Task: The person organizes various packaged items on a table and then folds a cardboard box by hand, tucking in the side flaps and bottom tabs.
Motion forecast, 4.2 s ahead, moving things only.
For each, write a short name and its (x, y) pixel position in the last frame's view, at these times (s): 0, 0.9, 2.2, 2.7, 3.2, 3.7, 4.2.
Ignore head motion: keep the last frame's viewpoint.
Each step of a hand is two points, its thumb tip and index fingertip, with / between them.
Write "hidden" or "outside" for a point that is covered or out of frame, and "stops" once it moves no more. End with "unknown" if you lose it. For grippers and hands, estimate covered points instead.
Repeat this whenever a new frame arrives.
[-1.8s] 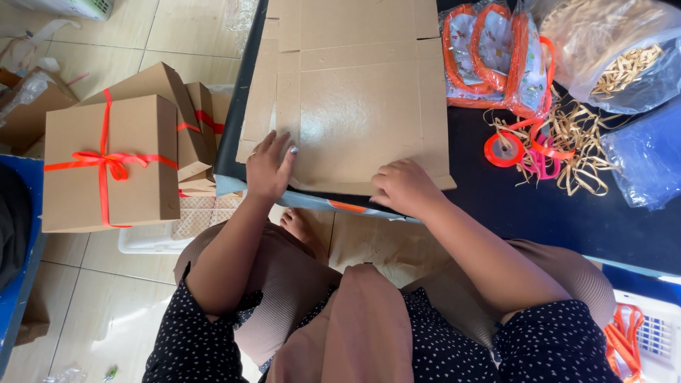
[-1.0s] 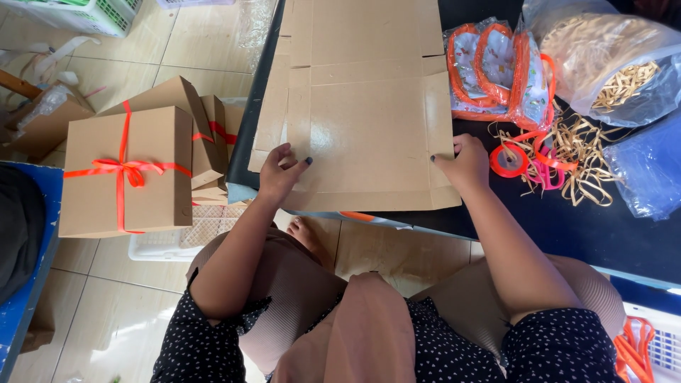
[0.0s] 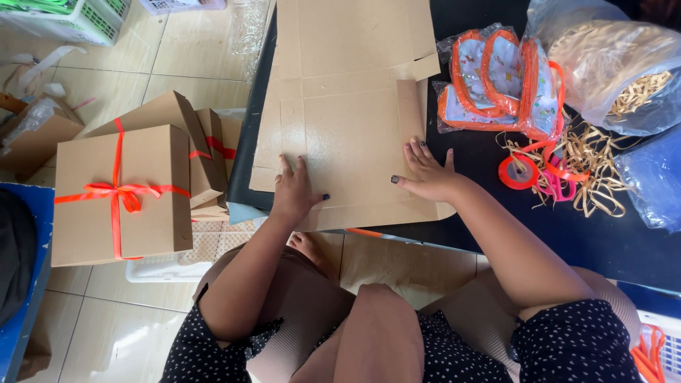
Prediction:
flat brown cardboard box blank: (358, 100) (356, 93) (354, 124) (353, 118) (360, 117) (359, 108) (359, 104)
left hand: (324, 195)/(300, 156) (326, 198)/(303, 166) (294, 187)/(273, 162) (316, 178)/(295, 153) (357, 199)/(328, 163) (354, 198)/(328, 157) (342, 176)/(324, 144)
right hand: (392, 176)/(407, 147) (379, 121)/(398, 91) (407, 190)/(410, 161) (393, 200)/(405, 163) (389, 195)/(402, 160) (382, 144)/(401, 113) (384, 139)/(401, 106)

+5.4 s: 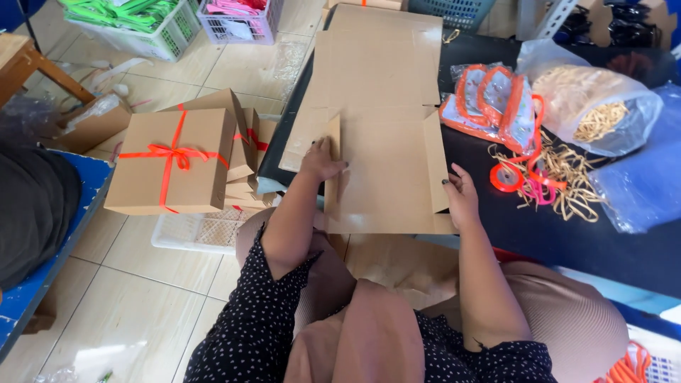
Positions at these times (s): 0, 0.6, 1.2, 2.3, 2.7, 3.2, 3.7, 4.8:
flat brown cardboard box blank: (379, 119) (373, 120) (372, 131) (362, 158) (363, 162) (353, 182) (366, 146) (348, 138)
left hand: (346, 165)/(328, 137) (353, 232)/(329, 174) (350, 248)/(369, 202) (341, 266)/(363, 234) (325, 277)/(351, 260) (246, 250)/(260, 224) (310, 185)/(296, 144) (313, 173)/(292, 151)
right hand: (443, 182)/(451, 163) (434, 175)/(432, 169) (459, 251)/(456, 212) (441, 258)/(461, 210) (413, 201)/(404, 189) (403, 198)/(397, 193) (398, 183)/(408, 169) (394, 170)/(410, 173)

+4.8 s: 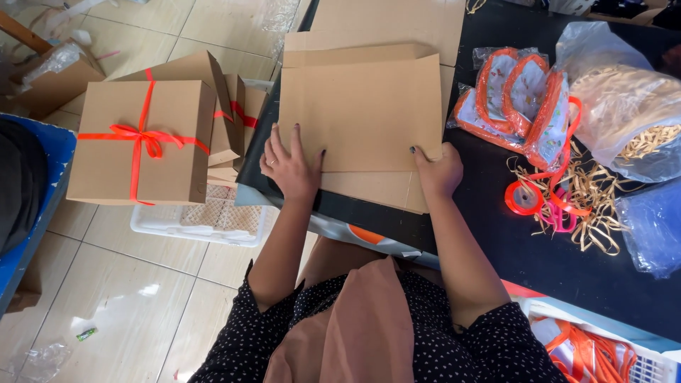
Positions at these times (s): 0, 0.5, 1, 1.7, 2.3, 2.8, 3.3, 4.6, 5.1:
flat brown cardboard box blank: (364, 111) (369, 112) (369, 110) (372, 111) (382, 113) (565, 89) (538, 107) (484, 87) (431, 122)
left hand: (320, 152)/(296, 126) (362, 161)/(352, 130) (362, 158)/(354, 129) (346, 153)/(340, 135) (353, 157)/(342, 135) (350, 156)/(337, 137) (410, 166)/(393, 132) (391, 143)/(402, 150) (369, 192)/(370, 209)
right hand: (415, 151)/(433, 157) (364, 178)/(371, 144) (399, 161)/(420, 135) (443, 156)/(461, 140) (446, 164)/(447, 153) (462, 185)/(470, 179) (487, 176)/(481, 173) (487, 178)/(483, 173) (484, 179)/(498, 165)

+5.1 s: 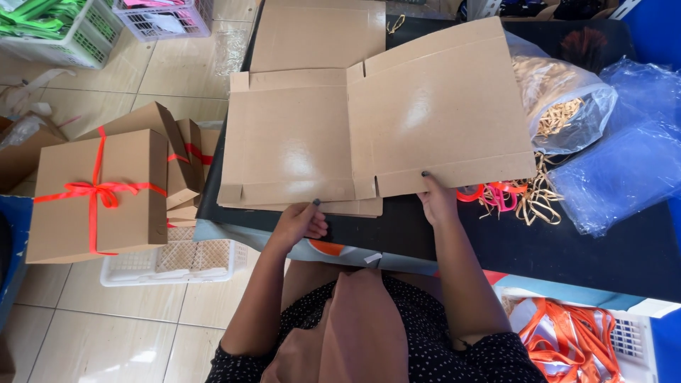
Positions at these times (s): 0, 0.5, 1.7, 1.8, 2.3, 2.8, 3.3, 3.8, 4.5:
flat brown cardboard box blank: (364, 130) (364, 134) (318, 128) (319, 131) (318, 134) (318, 130) (317, 131) (323, 126) (321, 133)
left hand: (318, 203)/(324, 219) (376, 169)/(377, 145) (317, 176)/(304, 142) (316, 176)/(302, 142) (318, 172)/(303, 140) (295, 161)/(271, 142) (279, 139)/(250, 138) (310, 141)/(280, 134) (292, 154)/(281, 131)
right hand: (423, 173)/(435, 159) (419, 183)/(422, 163) (334, 163)/(350, 131) (337, 144)/(352, 116) (339, 97)/(360, 72) (342, 138)/(354, 106) (363, 144)/(370, 122) (364, 136)/(373, 116) (300, 163)/(289, 128)

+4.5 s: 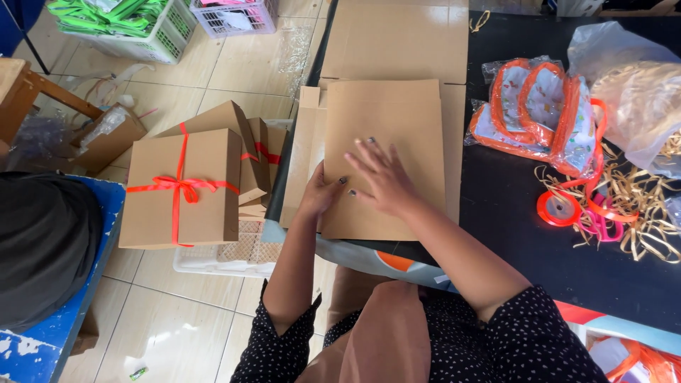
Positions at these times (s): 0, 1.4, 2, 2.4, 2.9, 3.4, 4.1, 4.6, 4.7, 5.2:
flat brown cardboard box blank: (378, 160) (368, 157) (416, 143) (402, 142) (372, 144) (368, 149) (375, 149) (375, 147) (376, 146) (402, 140)
left hand: (346, 179)/(335, 154) (300, 166)/(323, 160) (401, 237)/(411, 199) (375, 210)/(384, 197) (397, 225)/(401, 189) (415, 212)/(415, 202) (426, 194)/(425, 165) (429, 195)/(426, 162) (432, 204)/(426, 162) (414, 192)/(429, 166)
right hand: (354, 191)/(345, 155) (347, 227)/(348, 177) (516, 164)/(540, 161) (513, 187)/(594, 197) (516, 199)/(544, 179) (459, 230)/(453, 206) (438, 187)/(444, 160) (487, 174)/(513, 150) (504, 174)/(544, 151) (565, 190)/(576, 180)

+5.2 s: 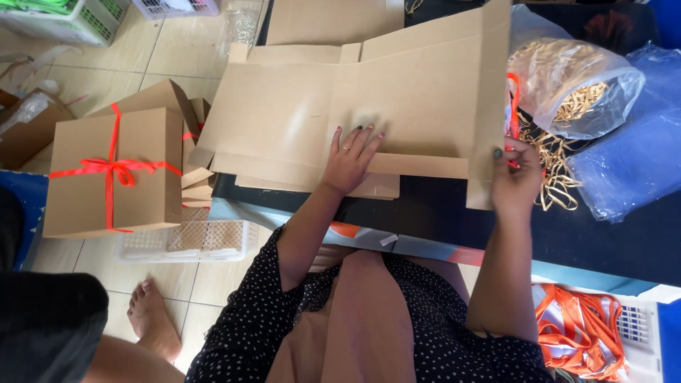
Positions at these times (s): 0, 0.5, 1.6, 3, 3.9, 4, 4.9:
flat brown cardboard box blank: (356, 112) (349, 103) (280, 123) (287, 120) (304, 134) (305, 133) (308, 132)
left hand: (371, 164)/(383, 135) (331, 117)/(350, 105) (291, 168)/(307, 150) (318, 174)/(317, 141) (296, 196)/(312, 173) (297, 195)/(311, 168) (320, 192)/(307, 157)
right hand: (500, 151)/(508, 141) (428, 191)/(429, 176) (401, 201)/(397, 189) (415, 183)/(416, 167) (426, 163)/(439, 137) (428, 166)/(429, 154) (418, 162)/(427, 144)

